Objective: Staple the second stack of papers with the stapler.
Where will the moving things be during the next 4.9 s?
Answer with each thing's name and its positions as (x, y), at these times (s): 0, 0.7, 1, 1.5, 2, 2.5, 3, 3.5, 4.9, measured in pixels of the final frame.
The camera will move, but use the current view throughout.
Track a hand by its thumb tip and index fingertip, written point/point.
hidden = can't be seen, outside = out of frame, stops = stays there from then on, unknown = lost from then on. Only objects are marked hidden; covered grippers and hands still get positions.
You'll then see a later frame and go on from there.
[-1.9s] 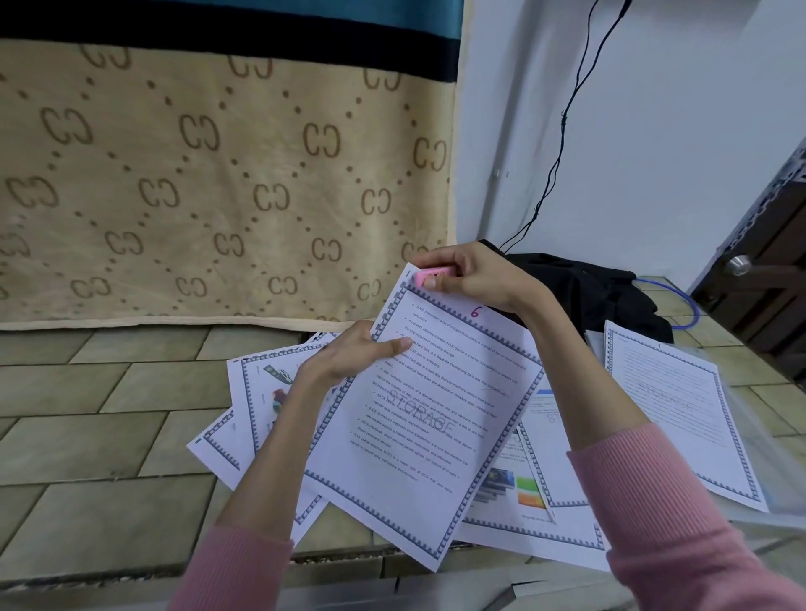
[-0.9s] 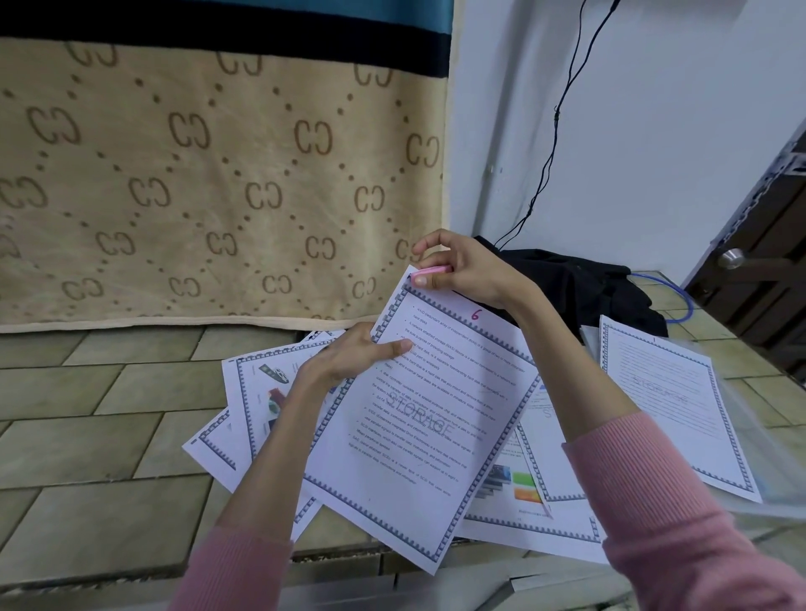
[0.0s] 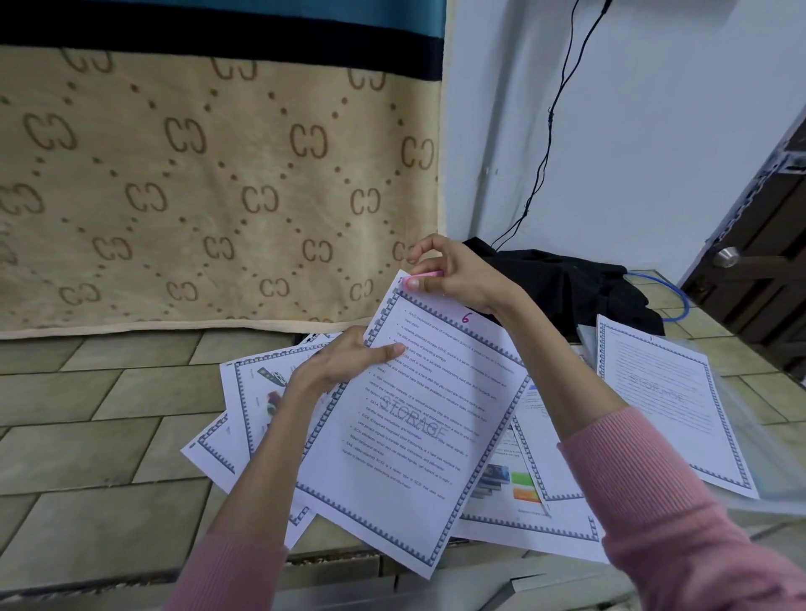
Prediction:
small pink stapler: (423, 276) (393, 298) (393, 299) (399, 302) (401, 306) (400, 293) (448, 383) stops
paper stack numbered 6: (413, 416) (390, 413) (399, 415) (390, 413) (393, 418) (381, 417) (352, 406) (378, 312) (651, 384)
left hand: (406, 346)/(410, 339) (393, 300)/(388, 298) (398, 299)/(397, 302) (397, 306)/(393, 306) (390, 308)/(388, 306) (372, 345)/(373, 343) (324, 337)/(325, 334) (346, 317)/(334, 304) (632, 402)/(593, 367)
right hand: (406, 284)/(412, 262) (396, 293)/(406, 283) (395, 293)/(393, 276) (395, 300)/(396, 308) (393, 307)/(390, 311) (397, 293)/(393, 292) (443, 390)/(455, 381) (421, 314)/(419, 304) (726, 429)/(737, 417)

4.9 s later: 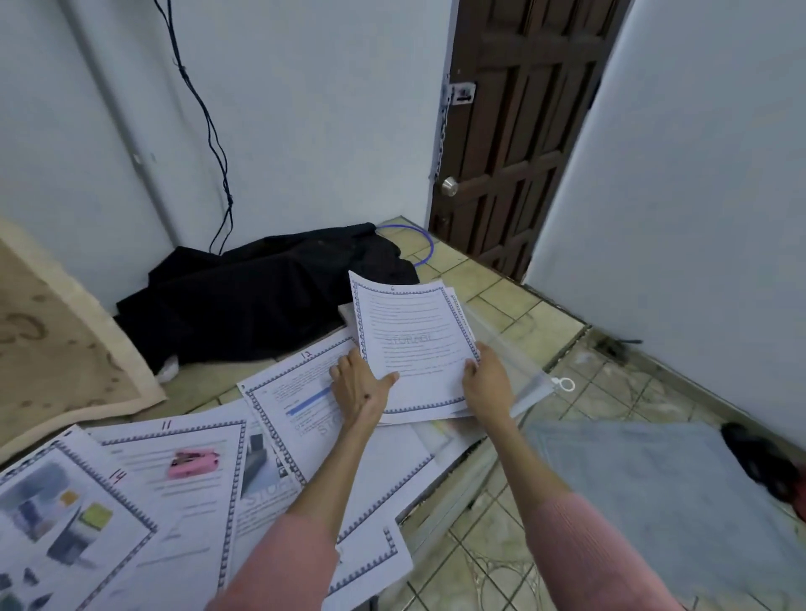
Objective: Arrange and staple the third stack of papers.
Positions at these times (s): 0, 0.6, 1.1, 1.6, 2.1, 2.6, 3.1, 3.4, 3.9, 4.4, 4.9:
small pink stapler: (193, 464) (193, 464) (193, 464) (193, 464) (168, 462) (159, 407) (44, 458) stops
text papers numbered 11: (176, 517) (176, 517) (176, 517) (176, 517) (176, 517) (176, 517) (176, 517) (147, 544) (124, 498) (150, 404) (226, 428)
sheet 13 with colorful card pictures: (264, 498) (264, 498) (264, 498) (264, 498) (264, 498) (264, 498) (264, 498) (264, 498) (264, 498) (264, 498) (210, 553)
sheet 14 with device pictures: (57, 535) (57, 535) (57, 535) outside outside stops
left hand: (398, 373)/(357, 351) (350, 373)/(317, 350) (80, 547)/(53, 521) (83, 568)/(14, 548) (145, 550)/(152, 523) (150, 545)/(154, 518) (139, 553)/(134, 500) (132, 551)/(115, 507) (45, 523)/(12, 512) (8, 501)/(82, 508) (152, 529)/(129, 491)
right hand: (472, 360)/(478, 342) (416, 354)/(426, 337) (169, 472)/(185, 439) (165, 479)/(192, 418) (192, 458)/(199, 435) (211, 390)/(214, 387) (180, 452)/(231, 402) (126, 474)/(157, 415) (168, 435)/(159, 419) (225, 386)/(221, 373) (246, 441)/(229, 453)

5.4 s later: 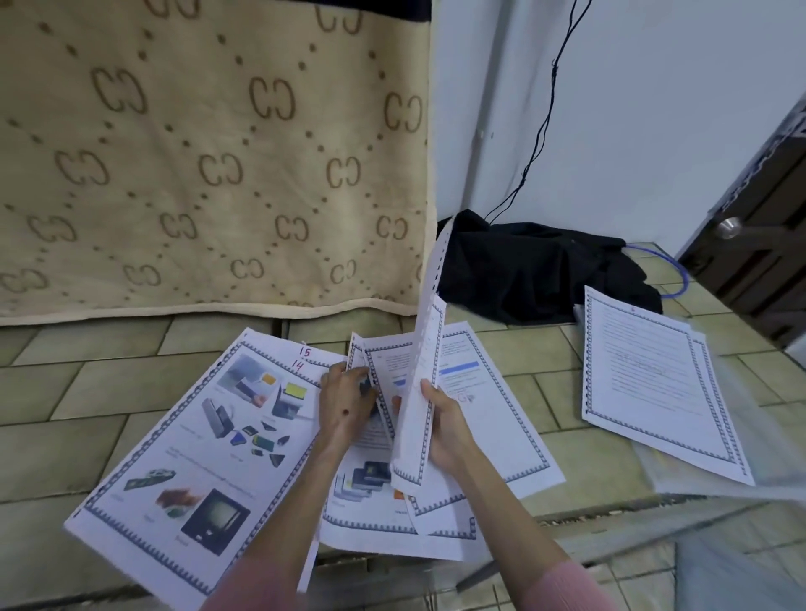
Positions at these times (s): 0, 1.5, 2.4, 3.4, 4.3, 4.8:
text papers numbered 11: (421, 365) (339, 386) (358, 301) (489, 292) (480, 294) (516, 295)
sheet 12 with blue stripe: (476, 416) hidden (266, 249) hidden hidden hidden
sheet 13 with colorful card pictures: (371, 454) (343, 531) (343, 531) (345, 445) (380, 441) (387, 434)
left hand: (370, 385)/(369, 370) (282, 334)/(292, 349) (319, 310)/(315, 299) (409, 436)/(377, 387) (309, 388)/(269, 374) (343, 394)/(319, 382)
right hand: (419, 387)/(404, 382) (399, 381)/(393, 381) (403, 324)/(406, 303) (508, 339)/(519, 327) (492, 343)/(499, 344) (514, 345)/(509, 329)

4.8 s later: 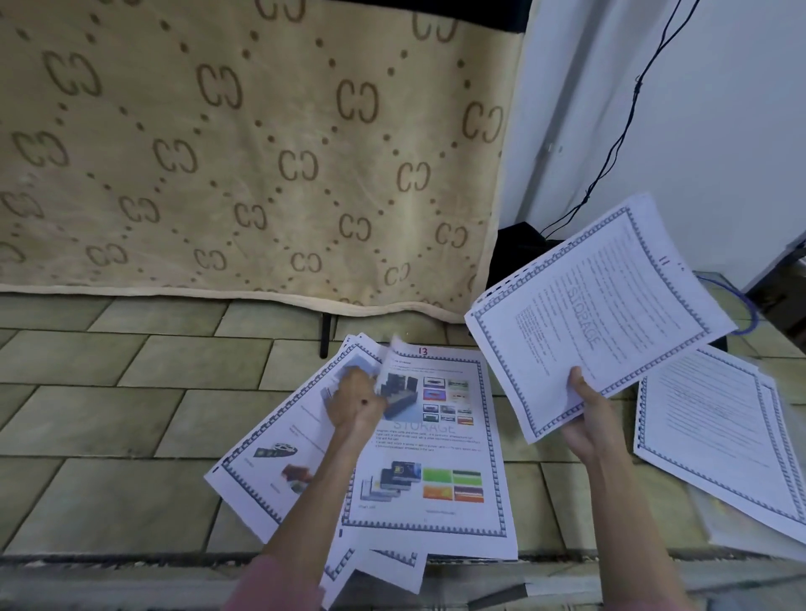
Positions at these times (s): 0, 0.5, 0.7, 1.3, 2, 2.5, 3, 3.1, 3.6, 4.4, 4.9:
text papers numbered 11: (589, 317) (585, 305) (617, 313) (535, 325) (446, 339) (406, 353) (412, 360) (419, 340) (394, 330) (390, 386) (384, 352)
sheet 12 with blue stripe: hidden hidden (716, 265) (647, 250) (557, 230) hidden hidden hidden hidden hidden hidden
sheet 13 with colorful card pictures: (426, 441) (498, 269) (541, 262) (446, 309) hidden hidden hidden hidden hidden hidden hidden
sheet 14 with device pictures: (283, 454) (283, 454) (283, 454) (349, 414) (333, 304) hidden hidden hidden hidden hidden hidden
sheet with blue pictures: (393, 564) (393, 564) (393, 564) (393, 564) (393, 564) (393, 564) (393, 564) (393, 564) (393, 564) (309, 567) hidden
left hand: (387, 396)/(364, 380) (446, 260)/(472, 270) (363, 341)/(346, 339) (342, 335)/(340, 339) (392, 347)/(388, 319) (361, 344)/(347, 315) (357, 373)/(349, 354) (358, 360)/(352, 344) (336, 368)/(328, 340) (347, 398)/(342, 378) (340, 351)/(332, 336)
right hand: (570, 367)/(565, 351) (568, 366)/(555, 344) (594, 367)/(588, 348) (516, 369)/(508, 358) (485, 372)/(494, 343) (460, 348)/(470, 311) (448, 370)/(460, 352) (459, 353)/(470, 338) (441, 366)/(442, 349) (435, 405)/(437, 391) (431, 359)/(440, 331)

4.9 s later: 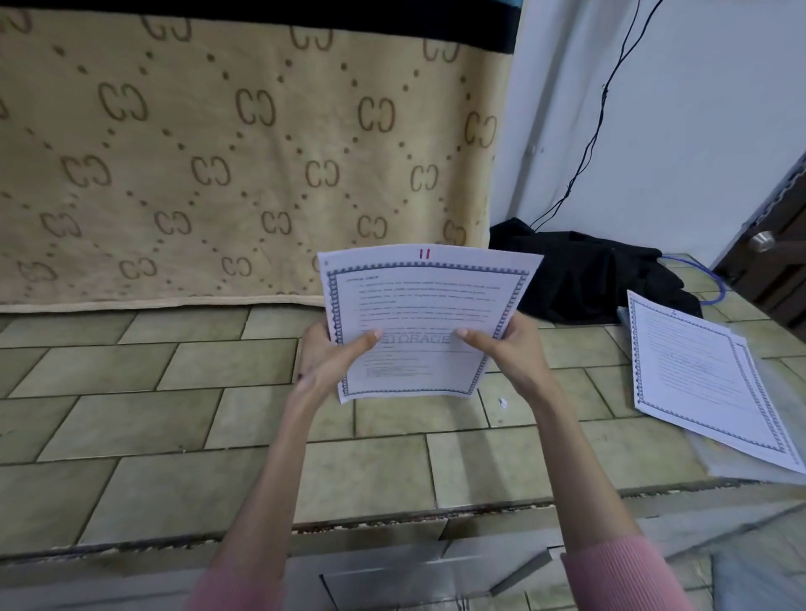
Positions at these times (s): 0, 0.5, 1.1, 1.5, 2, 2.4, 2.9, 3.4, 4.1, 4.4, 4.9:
small pink stapler: hidden hidden hidden hidden (494, 308) hidden hidden hidden (512, 222) (476, 228) (491, 222)
text papers numbered 11: (418, 328) (425, 321) (428, 317) (430, 316) (426, 355) (439, 350) (427, 297) (405, 355) (460, 379) (477, 377) (478, 376)
left hand: (380, 330)/(372, 317) (391, 330)/(389, 337) (402, 347)/(392, 348) (403, 357)/(385, 353) (386, 303)/(389, 304) (401, 291)/(407, 290) (401, 282)/(399, 281) (388, 322)/(382, 317) (433, 344)/(438, 335) (451, 343)/(459, 334) (456, 341)/(464, 330)
right hand: (460, 330)/(464, 306) (455, 338)/(460, 323) (457, 360)/(460, 345) (456, 366)/(459, 355) (472, 410)/(462, 388) (478, 328)/(471, 324) (461, 315)/(456, 299) (492, 316)/(477, 306) (526, 209)/(515, 214) (477, 226)/(479, 218) (488, 197)/(496, 213)

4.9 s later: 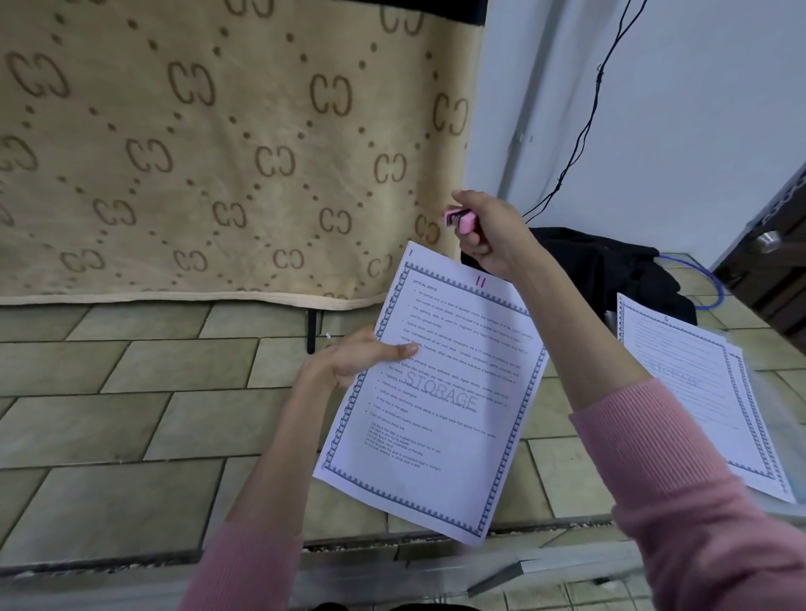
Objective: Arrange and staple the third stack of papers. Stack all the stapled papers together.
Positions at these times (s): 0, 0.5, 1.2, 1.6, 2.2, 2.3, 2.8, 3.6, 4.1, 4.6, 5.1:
small pink stapler: (461, 219) (443, 238) (424, 256) (414, 275) (408, 285) (407, 285) (410, 294) (463, 274) (541, 346) (535, 353) (535, 353)
text papers numbered 11: (438, 391) (432, 393) (434, 397) (409, 392) (414, 403) (414, 403) (412, 409) (428, 415) (431, 413) (426, 406) (445, 411)
left hand: (416, 352)/(427, 338) (417, 352)/(420, 337) (413, 354)/(422, 342) (398, 285)/(401, 284) (403, 287)/(402, 290) (401, 287)/(400, 288) (400, 310)/(401, 304) (409, 309)/(420, 300) (400, 319)/(409, 307) (381, 319)/(386, 305) (381, 393)/(370, 368)
right hand: (454, 193)/(462, 210) (444, 240)/(433, 233) (419, 258)/(415, 254) (410, 279)/(406, 277) (402, 286)/(397, 293) (401, 284)/(400, 291) (406, 299)/(403, 296) (465, 274)/(455, 280) (534, 347)/(545, 350) (512, 359)/(504, 364) (489, 380)/(491, 359)

